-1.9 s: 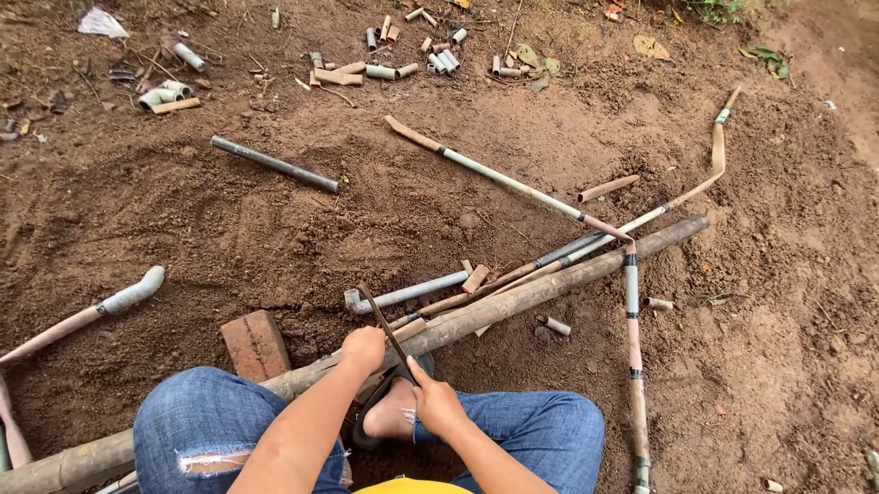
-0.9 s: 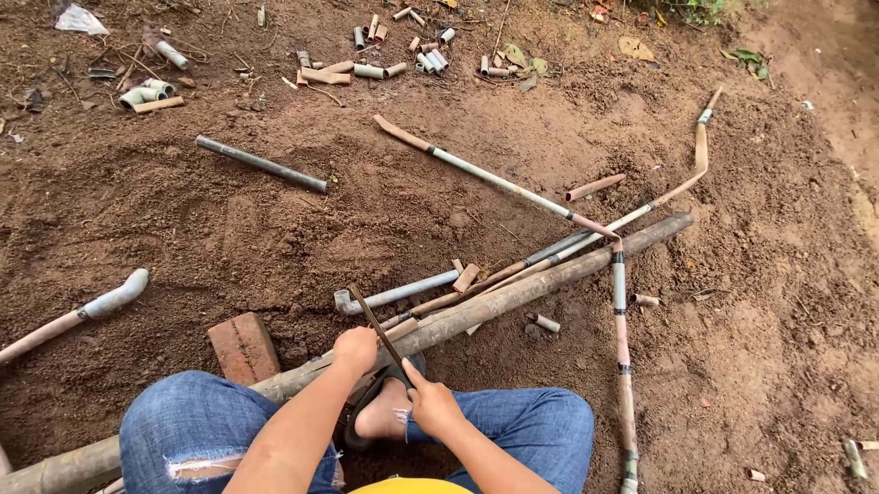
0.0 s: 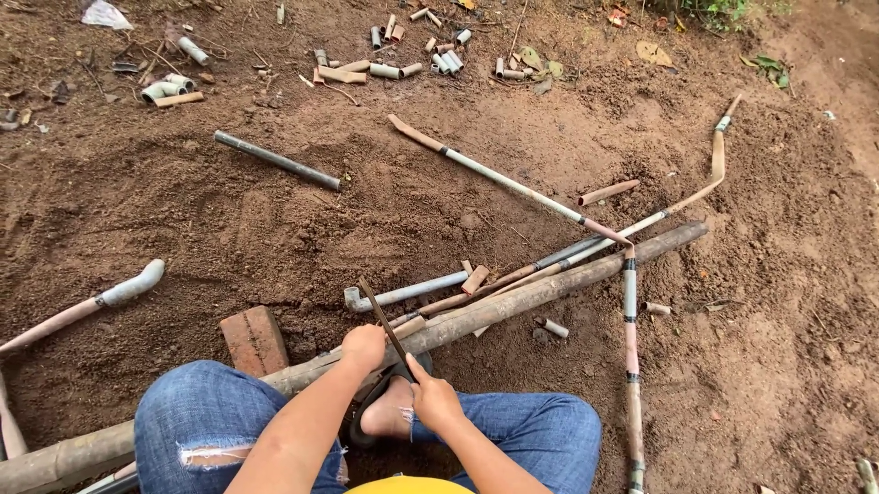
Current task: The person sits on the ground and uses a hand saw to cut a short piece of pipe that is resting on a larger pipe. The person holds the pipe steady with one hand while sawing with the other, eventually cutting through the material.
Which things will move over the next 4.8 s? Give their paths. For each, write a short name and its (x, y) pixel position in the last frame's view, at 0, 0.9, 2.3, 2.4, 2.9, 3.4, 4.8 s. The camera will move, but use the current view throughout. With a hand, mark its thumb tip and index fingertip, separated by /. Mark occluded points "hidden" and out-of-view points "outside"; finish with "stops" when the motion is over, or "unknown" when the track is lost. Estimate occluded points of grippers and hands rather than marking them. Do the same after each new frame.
hand saw with dark handle: (389, 331) (396, 342) (399, 345) (398, 345) (401, 350) (404, 352) (396, 337)
right hand: (418, 391)/(411, 356) (425, 398)/(414, 364) (424, 398)/(420, 369) (424, 400)/(419, 370) (430, 406)/(425, 376) (436, 411)/(428, 380) (426, 395)/(418, 364)

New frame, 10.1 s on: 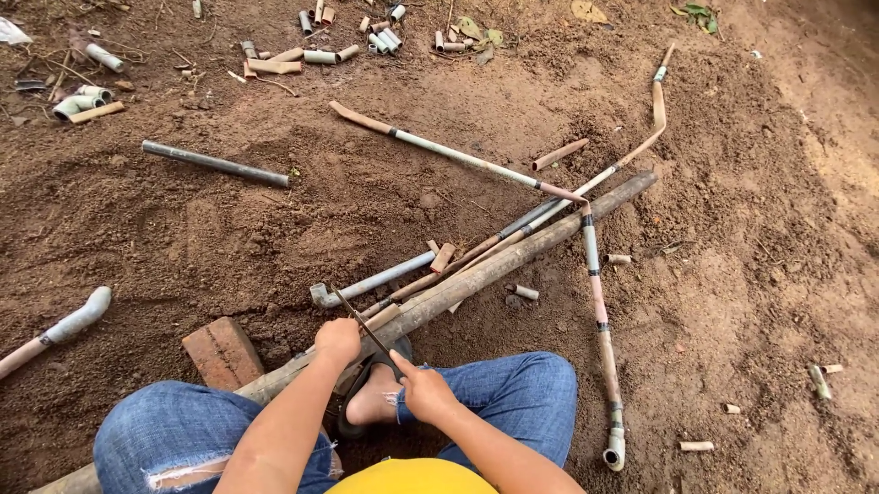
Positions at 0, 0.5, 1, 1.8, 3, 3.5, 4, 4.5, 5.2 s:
right hand: (406, 383)/(394, 352) (406, 381)/(393, 350) (405, 381)/(393, 351) (408, 384)/(395, 354) (413, 388)/(399, 358) (414, 391)/(399, 361) (417, 393)/(403, 363) (418, 396)/(404, 366) (407, 390)/(395, 358)

